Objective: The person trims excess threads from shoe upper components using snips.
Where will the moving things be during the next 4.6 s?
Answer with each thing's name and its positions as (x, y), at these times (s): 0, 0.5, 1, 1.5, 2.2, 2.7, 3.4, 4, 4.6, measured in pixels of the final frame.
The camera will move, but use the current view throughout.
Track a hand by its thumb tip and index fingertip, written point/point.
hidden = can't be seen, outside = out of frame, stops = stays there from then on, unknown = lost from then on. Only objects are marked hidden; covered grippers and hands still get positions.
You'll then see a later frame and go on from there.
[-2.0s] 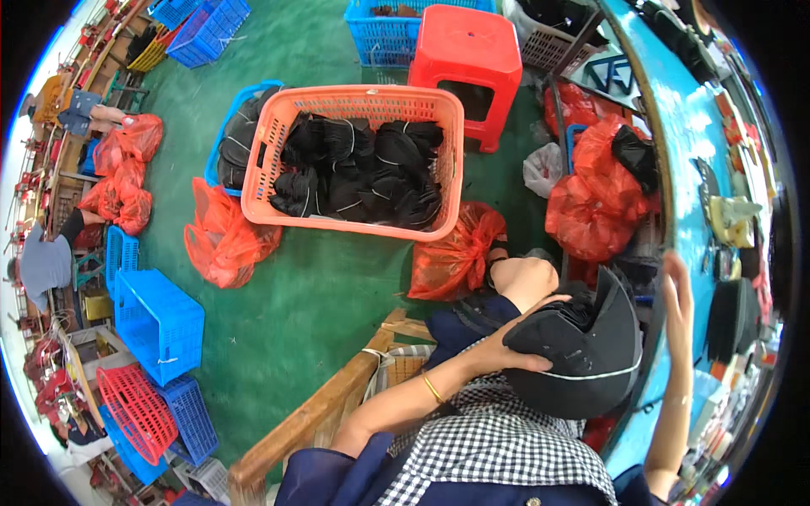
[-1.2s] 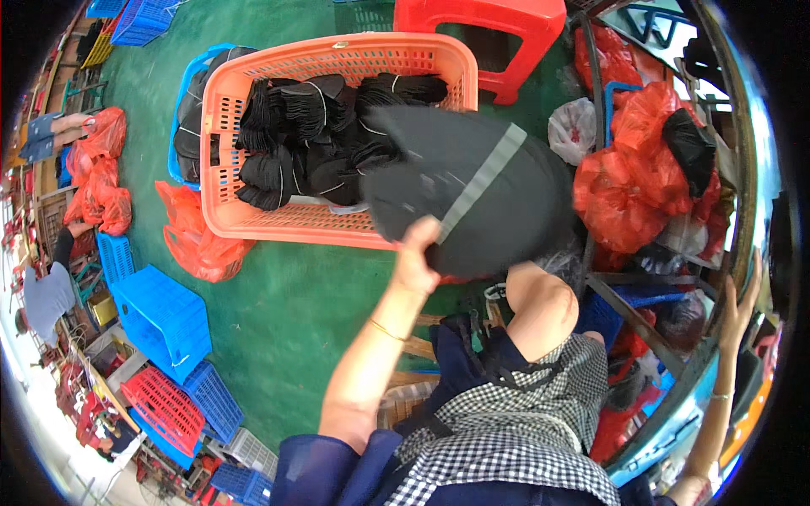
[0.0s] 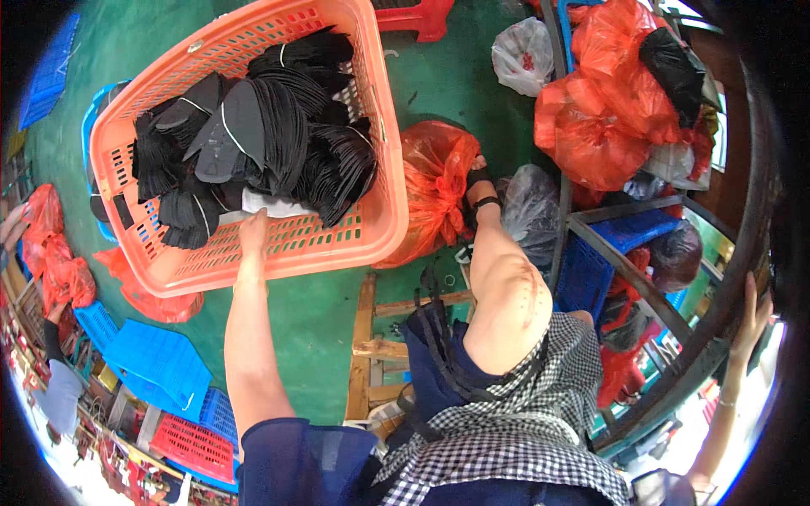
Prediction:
white paper tracking slip: (270, 206) (417, 314) (554, 473) (601, 473) (621, 403) (628, 368) (590, 389) stops
left hand: (241, 218)/(245, 219) (369, 403)/(191, 349) unknown
right hand: (753, 278)/(756, 255) (746, 255)/(775, 230) (741, 237)/(772, 215) (746, 333)/(754, 300) (656, 464)/(656, 449) (639, 436)/(637, 427) unknown

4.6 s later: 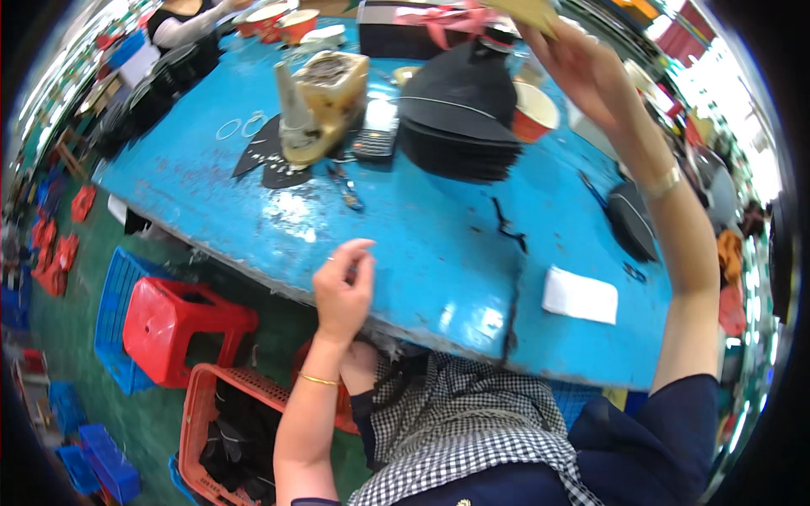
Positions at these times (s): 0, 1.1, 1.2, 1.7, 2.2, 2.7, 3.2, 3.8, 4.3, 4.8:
white paper tracking slip: (580, 296) (580, 296) (580, 296) (580, 296) (580, 296) (580, 296) (580, 296) (580, 296) (589, 301) (570, 311)
yellow clipboard with papers: (521, 13) (544, 335) (553, 338) (541, 335) (537, 329) (531, 329) (531, 331) (535, 344) (513, 330) (555, 297)
left hand: (366, 255)/(369, 243) (481, 393)/(500, 366) (478, 385)/(497, 365) (494, 239)/(488, 229) (479, 231)/(447, 174) (498, 257)/(498, 256) (481, 235)/(479, 231) (406, 207)/(443, 181) (488, 452)/(475, 421) (465, 426)/(472, 384)
right hand: (556, 24)/(529, 15) (615, 369)/(615, 351) (606, 368)/(611, 343) (587, 371)/(579, 343) (600, 335)/(598, 321) (617, 266)/(612, 269) (666, 288)/(664, 284) (633, 339)/(628, 337) (607, 313)/(615, 293) (606, 314)/(616, 303)

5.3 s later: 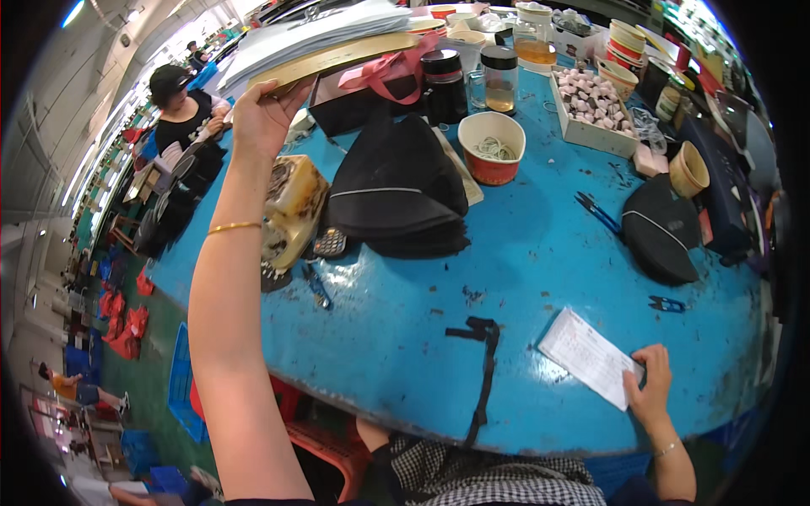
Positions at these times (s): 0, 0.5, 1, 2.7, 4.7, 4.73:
white paper tracking slip: (590, 357) (587, 359) (599, 355) (341, 500) hidden hidden
yellow clipboard with papers: (323, 48) (347, 83) hidden hidden (391, 89) (391, 89)
stack of black shoe uppers: (661, 228) (661, 228) (661, 228) (661, 228) (667, 308) (666, 324)
white rubber band: (658, 225) (658, 225) hidden hidden (650, 303) (646, 323)
left hand: (273, 79)/(289, 68) (304, 108)/(307, 106) (416, 482)/(457, 445) (340, 496)/(345, 491) (565, 419)/(556, 379) (568, 419)/(565, 378)
right hand: (632, 375)/(640, 362) (623, 387)/(644, 361) (627, 373)/(640, 355) (489, 369)/(486, 355) (695, 298)/(686, 258) (690, 319)/(685, 276)

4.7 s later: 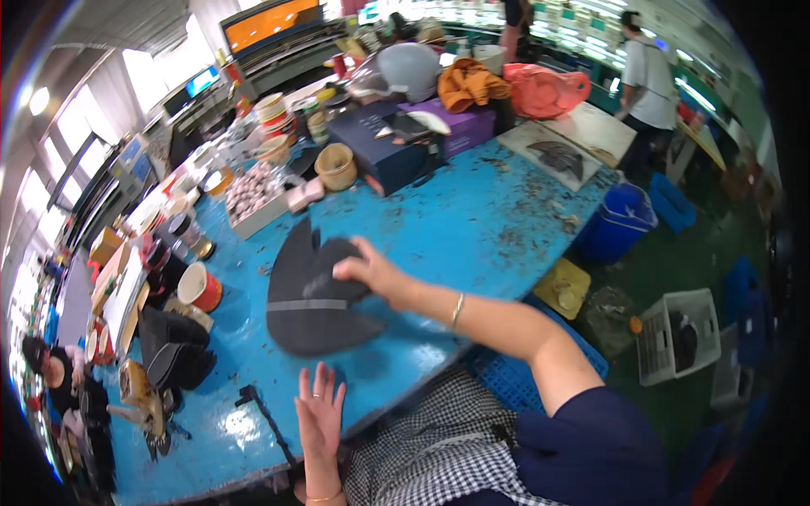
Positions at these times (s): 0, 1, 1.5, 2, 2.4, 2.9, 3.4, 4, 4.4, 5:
stack of black shoe uppers: (314, 293) (404, 373) (411, 428) (320, 392) (340, 378) stops
white rubber band: (308, 305) (423, 311) (441, 356) (339, 276) (308, 282) stops
blue thread snips: (364, 267) (364, 267) (364, 267) (364, 267) (364, 267) (378, 260) (339, 440) (374, 339) (372, 384) (370, 445)
black fabric strip: (266, 417) (266, 417) (266, 417) (266, 417) (266, 417) (266, 417) (336, 430) (367, 432) (352, 489) (362, 490)
single black shoe upper: hidden hidden hidden (319, 390) (342, 375) stops
left hand: (319, 394)/(310, 373) (387, 402)/(355, 382) (386, 473)/(345, 437) (283, 398)/(280, 376) (314, 377)/(293, 355) (278, 420)/(270, 419) (337, 459)/(332, 454) (317, 502)/(332, 494) outside (359, 478)/(351, 469)
right hand: (338, 271)/(341, 245) (417, 303)/(416, 308) (430, 350)/(428, 355) (343, 268)/(348, 271) (335, 262)/(332, 250) (378, 261)/(385, 262) (338, 444)/(333, 452) (368, 339)/(352, 352) (375, 442)/(371, 438) (370, 481)/(356, 464)

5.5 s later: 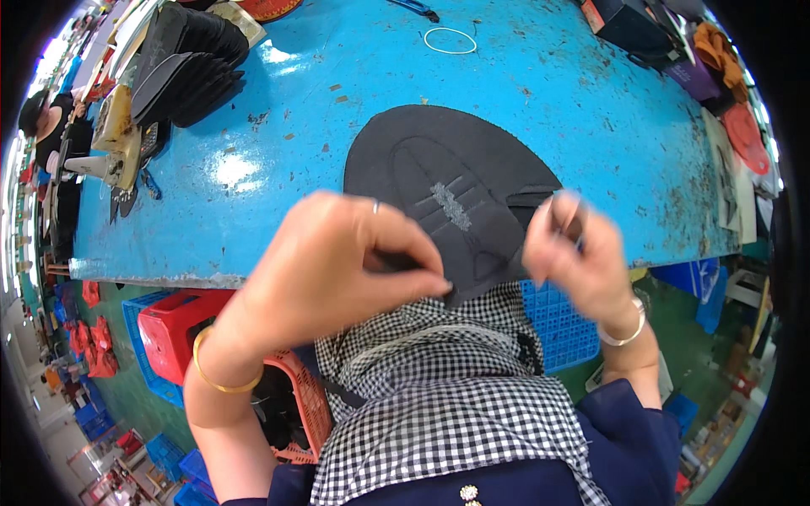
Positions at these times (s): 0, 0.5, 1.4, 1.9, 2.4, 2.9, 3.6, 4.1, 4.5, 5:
blue thread snips: (566, 221) (535, 180) (471, 193) (473, 175) (486, 166) (464, 228) (508, 216) (538, 209) (485, 216) (476, 168)
black fabric strip: (402, 266) (442, 210) (426, 180) (424, 178) (421, 171) (402, 144) (417, 188) (431, 209) (424, 196) (421, 177)
single black shoe upper: (448, 196) (448, 196) (451, 197) (447, 198) (441, 197) (418, 198) (611, 140) (556, 115) stops
left hand: (428, 288)/(425, 270) (448, 215)/(437, 202) (422, 181)/(417, 167) (418, 182)/(418, 168) (416, 181)/(415, 169) (409, 155)/(410, 160) (425, 198)/(418, 192) (432, 213)/(423, 195) (422, 195)/(404, 172) (414, 183)/(409, 172)
right hand: (524, 249)/(521, 243) (529, 177)/(532, 169) (492, 189)/(490, 175) (472, 181)/(484, 152) (483, 182)/(498, 151) (479, 213)/(477, 194) (665, 148)/(647, 133) (540, 203)/(534, 180) (500, 220)/(500, 203) (472, 181)/(484, 150)

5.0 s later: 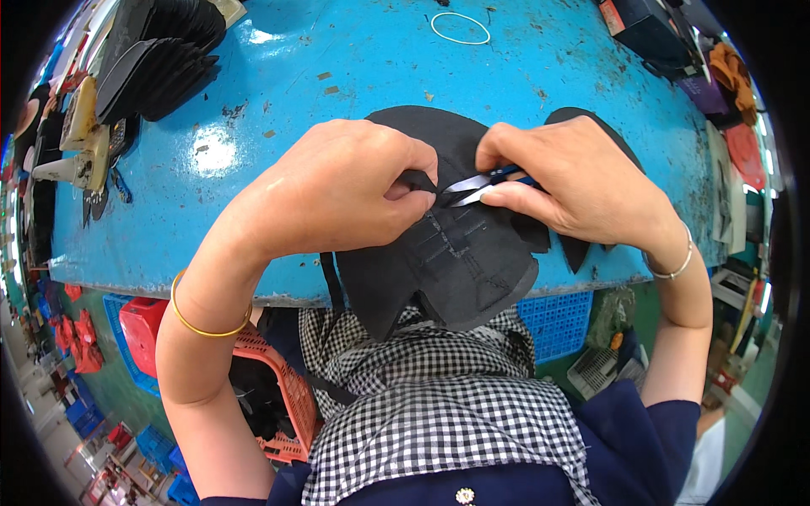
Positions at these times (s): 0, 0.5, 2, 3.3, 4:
blue thread snips: (487, 182) (491, 223) (485, 178) (607, 213) (459, 206)
black fabric strip: (419, 181) (416, 193) (400, 174) (420, 201) (413, 186)
single black shoe upper: (449, 225) (450, 222) (441, 226) (593, 151) (593, 151)
left hand: (417, 198)/(411, 185) (424, 214)/(423, 192) (408, 190)/(406, 175) (431, 226)/(422, 210) (407, 194)/(408, 182)
right hand: (487, 204)/(500, 165) (507, 220)/(506, 202) (477, 202)/(493, 174) (587, 208)/(592, 190) (487, 202)/(483, 193)

